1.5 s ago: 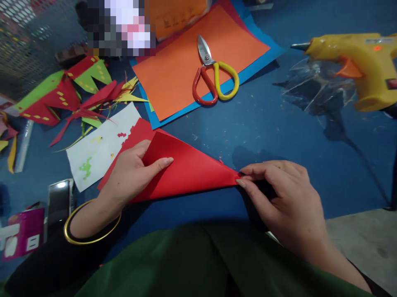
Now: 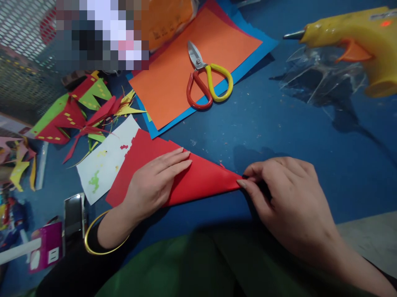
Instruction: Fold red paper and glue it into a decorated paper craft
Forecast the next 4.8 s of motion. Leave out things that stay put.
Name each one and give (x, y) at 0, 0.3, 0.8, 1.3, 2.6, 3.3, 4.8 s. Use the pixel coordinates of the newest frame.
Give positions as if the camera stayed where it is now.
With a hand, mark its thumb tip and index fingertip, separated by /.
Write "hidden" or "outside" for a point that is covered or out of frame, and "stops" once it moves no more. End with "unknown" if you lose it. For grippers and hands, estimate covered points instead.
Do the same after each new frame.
folded red paper sheet: (163, 171) (161, 169) (160, 169) (162, 167) (163, 165) (165, 164) (154, 178)
left hand: (174, 174)/(194, 164) (199, 194)/(197, 157) (201, 197)/(220, 179) (202, 195)/(219, 176) (203, 192)/(217, 174) (202, 193)/(218, 175) (210, 205)/(212, 174)
right hand: (244, 176)/(247, 180) (245, 176)/(247, 180) (249, 176)/(250, 179) (254, 175)/(250, 181) (265, 215)/(252, 203) (255, 205)/(252, 188) (243, 212)/(234, 192)

